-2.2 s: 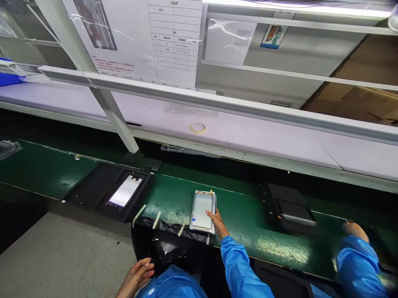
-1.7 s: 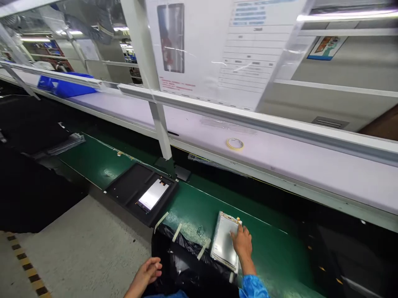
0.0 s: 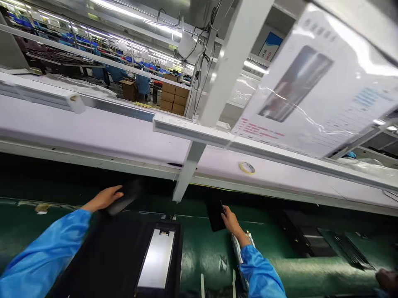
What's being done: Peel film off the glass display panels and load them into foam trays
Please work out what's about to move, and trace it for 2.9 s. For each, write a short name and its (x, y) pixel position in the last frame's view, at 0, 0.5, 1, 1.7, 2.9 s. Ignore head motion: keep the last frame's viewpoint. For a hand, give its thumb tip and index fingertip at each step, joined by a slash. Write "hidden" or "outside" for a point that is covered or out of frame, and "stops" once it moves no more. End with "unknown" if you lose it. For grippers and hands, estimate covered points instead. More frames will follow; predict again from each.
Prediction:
silver-backed display panel: (124, 197) outside outside outside (111, 253)
glossy black display panel: (216, 214) (207, 284) outside hidden (156, 254)
left hand: (120, 199)/(117, 196) outside outside outside (106, 249)/(107, 242)
right hand: (223, 215)/(219, 206) (226, 294)/(217, 269) outside outside outside

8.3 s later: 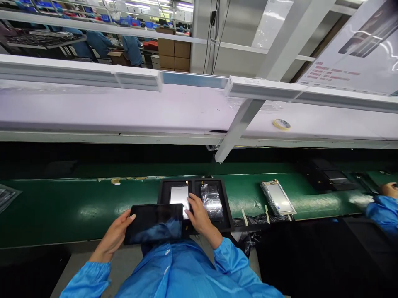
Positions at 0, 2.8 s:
right hand: (188, 211)/(186, 199) (91, 225)/(91, 216)

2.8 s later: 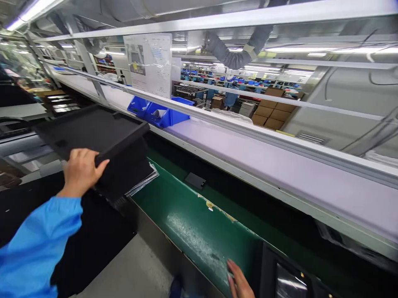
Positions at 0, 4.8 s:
black foam tray: (92, 132) outside
left hand: (109, 160)/(99, 156) outside/(258, 291)
right hand: (225, 272)/(222, 258) outside

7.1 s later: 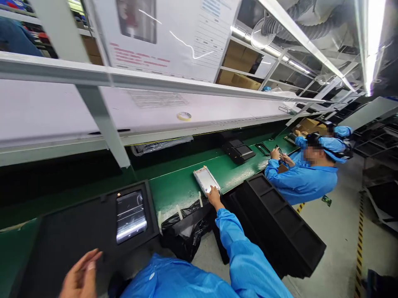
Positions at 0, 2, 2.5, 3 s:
clear glass panel: hidden (197, 212) (204, 222) (212, 237)
right hand: (208, 194)/(211, 187) (203, 247)/(197, 238) unknown

